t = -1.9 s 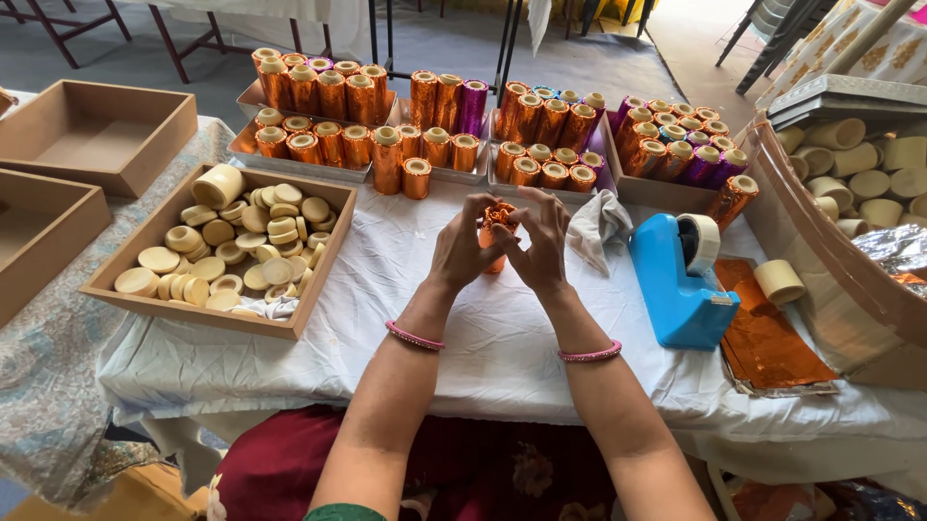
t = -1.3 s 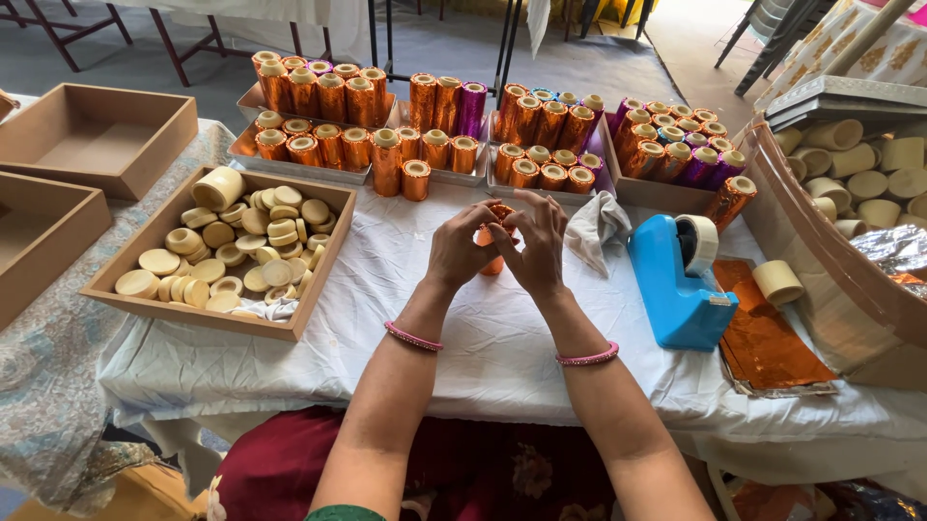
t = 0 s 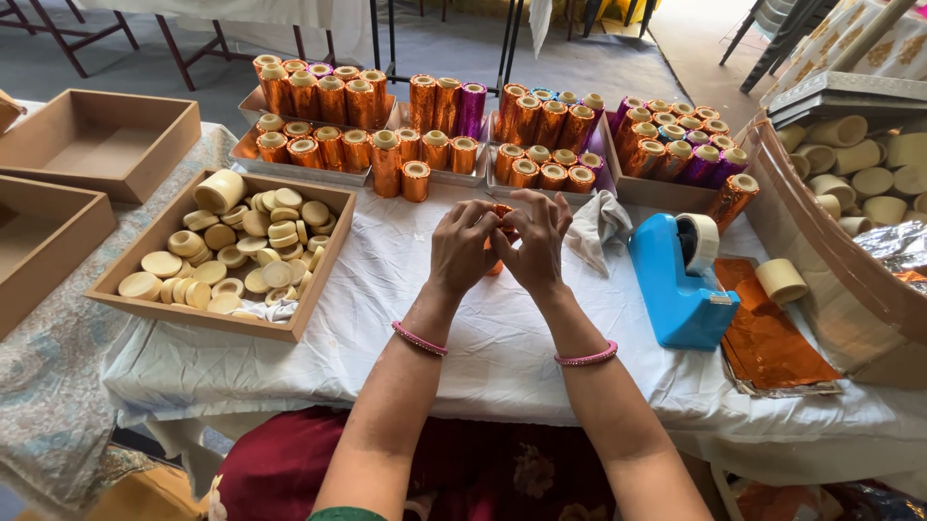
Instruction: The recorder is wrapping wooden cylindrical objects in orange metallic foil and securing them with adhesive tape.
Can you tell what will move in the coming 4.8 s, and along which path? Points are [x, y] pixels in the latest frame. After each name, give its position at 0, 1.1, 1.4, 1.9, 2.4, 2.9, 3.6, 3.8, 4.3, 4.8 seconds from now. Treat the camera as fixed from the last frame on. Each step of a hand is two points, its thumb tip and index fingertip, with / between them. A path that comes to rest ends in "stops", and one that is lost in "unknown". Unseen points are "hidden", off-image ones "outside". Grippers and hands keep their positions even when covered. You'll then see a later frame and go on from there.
left hand: [510, 230]/[499, 223] [503, 225]/[494, 210] [507, 230]/[497, 201] [508, 231]/[498, 193] [498, 228]/[497, 187] [508, 229]/[497, 186] [511, 233]/[496, 221] stops

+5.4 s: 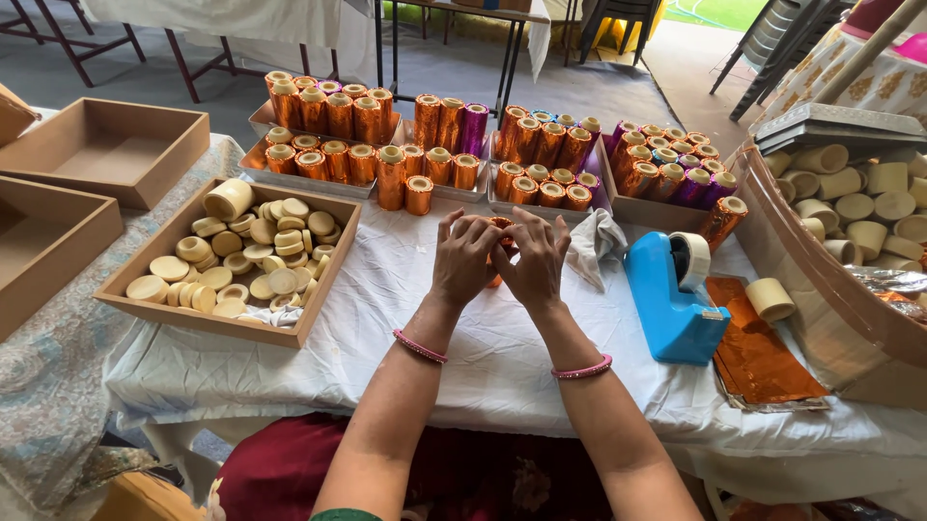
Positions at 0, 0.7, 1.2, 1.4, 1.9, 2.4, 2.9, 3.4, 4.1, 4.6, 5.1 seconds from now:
left hand: [506, 243]/[501, 234] [501, 243]/[500, 231] [499, 239]/[498, 231] [502, 241]/[500, 232] [500, 243]/[501, 224] [511, 234]/[512, 222] [279, 195]/[284, 200] [229, 245]/[226, 242] [502, 242]/[505, 222] [523, 263]/[512, 230] [518, 270]/[514, 229]
right hand: [491, 244]/[504, 231] [490, 243]/[502, 225] [491, 241]/[503, 224] [488, 241]/[507, 228] [489, 247]/[503, 225] [503, 238]/[510, 222] [485, 238]/[496, 221] [488, 234]/[514, 203] [533, 224]/[558, 201] [531, 228]/[551, 204] [525, 230]/[544, 203]

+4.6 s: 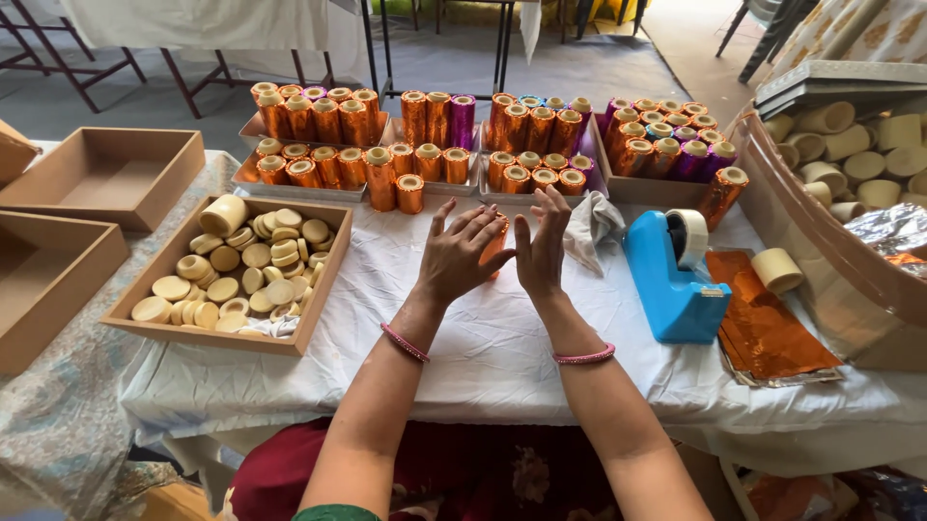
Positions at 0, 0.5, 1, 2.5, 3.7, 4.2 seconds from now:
orange foil-wrapped cylinder: [492, 246] [491, 243] [494, 241] [457, 183] stops
round wooden lid: hidden [490, 219] [497, 217] [457, 160] stops
crumpled silver foil: [888, 230] [888, 230] [888, 230] [888, 230] [888, 230] [918, 207]
left hand: [513, 253]/[499, 221] [508, 260]/[500, 220] [406, 207]/[391, 188] [449, 231]/[443, 212] [458, 237]/[454, 228] [462, 243]/[459, 234]
right hand: [518, 217]/[537, 191] [512, 219]/[529, 190] [496, 270]/[500, 217] [470, 227]/[461, 214] [513, 205]/[511, 196] [884, 209]/[884, 234]

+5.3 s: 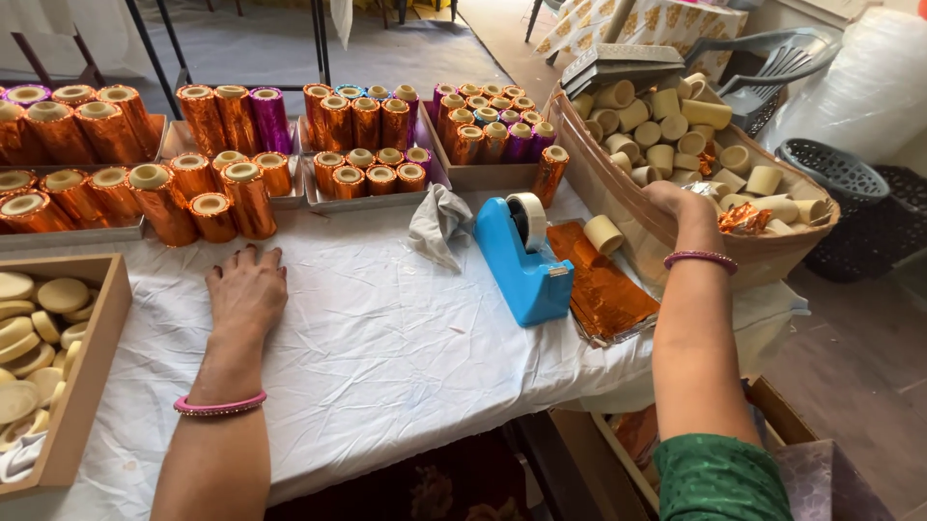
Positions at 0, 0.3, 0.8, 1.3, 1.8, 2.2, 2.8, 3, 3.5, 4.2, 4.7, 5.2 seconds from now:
bare wooden cylinder: hidden hidden hidden hidden hidden hidden [680, 180] [663, 159] [620, 129] [318, 234] [310, 232] [327, 230]
white wiping cloth: [437, 223] [437, 223] [437, 223] [437, 223] [437, 223] [437, 223] [437, 223] [437, 223] [437, 223] [452, 198] [344, 202] [348, 232]
crumpled silver foil: [701, 190] [686, 170] [708, 191] [719, 182] [707, 186] [698, 188] hidden hidden hidden [666, 189] stops
left hand: [282, 269]/[275, 250] [281, 269]/[275, 248] [289, 268]/[281, 247] [290, 263]/[283, 243] [293, 259]/[286, 241] [299, 261]/[291, 244] [304, 258]/[296, 241] [307, 259]/[301, 246] [309, 252]/[302, 239] [323, 221]/[310, 220] [285, 213]/[293, 225] [322, 218]/[320, 220]
right hand: [641, 192]/[643, 207] [638, 190]/[643, 212] [639, 186]/[639, 205] [643, 185]/[647, 205] [680, 176]/[688, 188] [683, 164]/[695, 162] [663, 177]/[690, 157] [656, 159]/[694, 141] [618, 147]/[635, 124] [399, 222]/[404, 178] [354, 221]/[351, 206] [341, 219]/[340, 219]

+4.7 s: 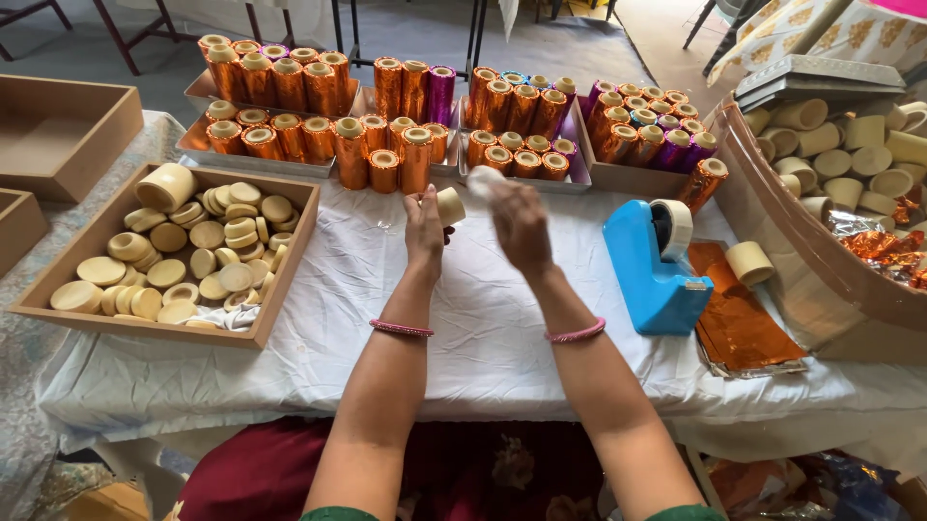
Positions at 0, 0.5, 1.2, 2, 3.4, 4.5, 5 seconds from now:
bare wooden cylinder: [446, 207] [466, 207] hidden hidden [455, 216] [461, 220] [464, 213]
white wiping cloth: [487, 184] [482, 213] [450, 209] [485, 210] [475, 252] [477, 237] [478, 245]
left hand: [431, 185]/[432, 198] [466, 195]/[460, 197] [436, 197]/[463, 202] [465, 192]/[467, 201] [430, 186]/[442, 198] [443, 185]/[451, 204] [444, 185]/[451, 193]
right hand: [492, 204]/[493, 189] [480, 199]/[477, 199] [451, 232]/[447, 212] [478, 210]/[484, 199] [469, 222]/[469, 207] [485, 215]/[472, 197] [476, 208]/[467, 204]

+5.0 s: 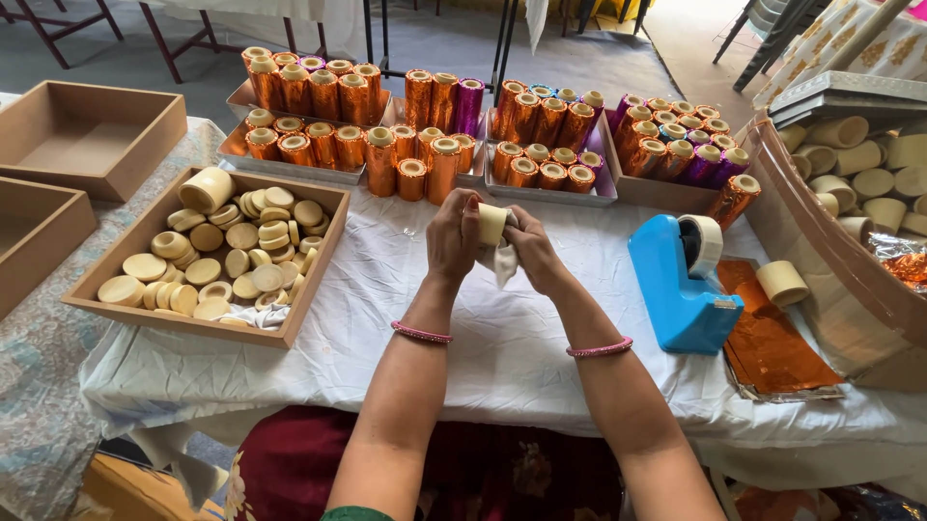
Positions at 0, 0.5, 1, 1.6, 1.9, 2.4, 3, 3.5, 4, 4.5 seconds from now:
bare wooden cylinder: [490, 224] [481, 233] [485, 228] [478, 226] [482, 228] [483, 215] [471, 223] [468, 232] [485, 228] [472, 217]
white wiping cloth: [503, 256] [500, 251] [498, 257] [492, 216] [500, 242] [502, 259] [496, 255] [479, 224] [504, 253] [499, 250]
left hand: [471, 196]/[477, 204] [463, 200]/[472, 218] [465, 198]/[472, 213] [469, 199]/[483, 230] [466, 194]/[475, 212] [476, 195]/[464, 195] [448, 193]/[459, 211] [456, 198]/[470, 213] [473, 197]/[474, 210] [467, 195]/[453, 200]
right hand: [501, 220]/[492, 216] [505, 230]/[495, 210] [499, 228]/[493, 210] [492, 233]/[481, 219] [497, 230]/[488, 211] [492, 232]/[481, 230] [486, 248]/[486, 239] [487, 237]/[464, 218] [501, 228]/[488, 221] [487, 225]/[479, 215]

